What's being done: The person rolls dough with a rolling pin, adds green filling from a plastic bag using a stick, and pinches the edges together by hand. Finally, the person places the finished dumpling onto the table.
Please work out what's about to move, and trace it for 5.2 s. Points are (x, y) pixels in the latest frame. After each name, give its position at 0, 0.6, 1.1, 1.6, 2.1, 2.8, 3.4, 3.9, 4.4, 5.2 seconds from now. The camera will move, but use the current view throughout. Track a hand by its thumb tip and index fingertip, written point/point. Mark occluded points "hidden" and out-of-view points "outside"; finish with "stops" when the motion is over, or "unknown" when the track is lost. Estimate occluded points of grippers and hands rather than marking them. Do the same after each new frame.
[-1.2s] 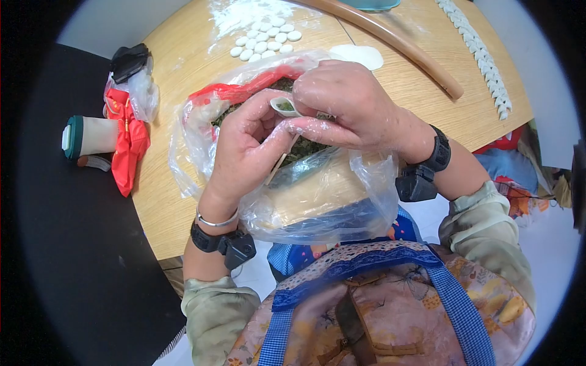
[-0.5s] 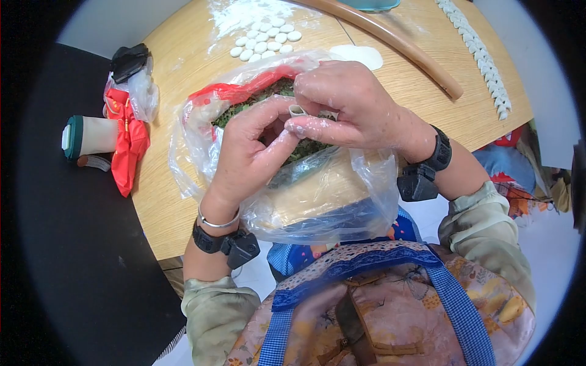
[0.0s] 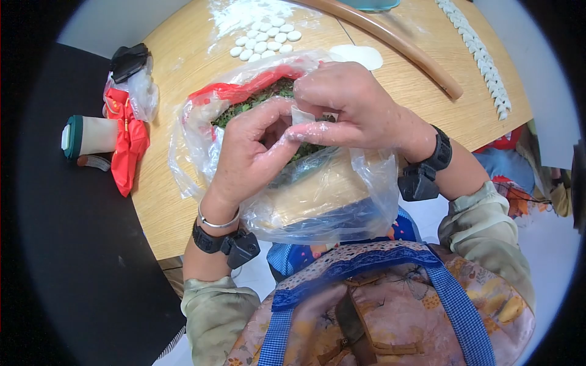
white dumpling with green filling: (302, 115) (301, 125) (303, 129) (297, 127) (290, 120) (289, 118) (277, 112) (272, 110) (272, 110) (266, 101)
left hand: (298, 134)/(302, 112) (302, 133)/(304, 115) (299, 131)/(303, 120) (294, 125)/(302, 118) (287, 115)/(297, 108) (289, 117)/(292, 104) (282, 116)/(283, 103) (278, 108)/(281, 102) (277, 107)/(285, 100) (266, 104)/(273, 87)
right hand: (297, 129)/(318, 114) (296, 117)/(308, 107) (293, 109)/(306, 113) (291, 109)/(297, 108) (292, 104)/(292, 102) (292, 105)/(293, 103) (291, 107)/(296, 105) stops

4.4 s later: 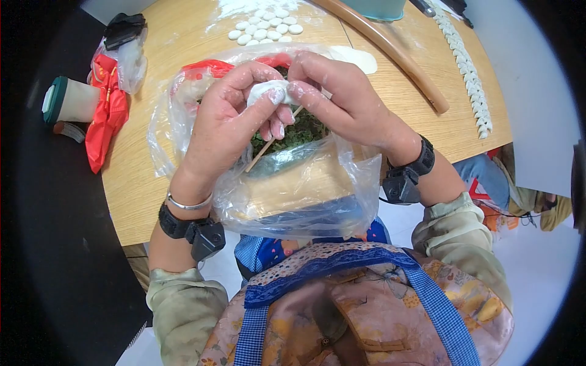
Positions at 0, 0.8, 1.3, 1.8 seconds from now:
white dumpling with green filling: (271, 92) (266, 82) (272, 80) (280, 79)
left hand: (277, 91)/(284, 85) (266, 86)/(276, 70) (279, 93)/(277, 64) (271, 92)/(269, 67)
right hand: (295, 90)/(295, 90) (293, 89)/(295, 93) (295, 76)/(294, 77) (290, 90)/(290, 72)

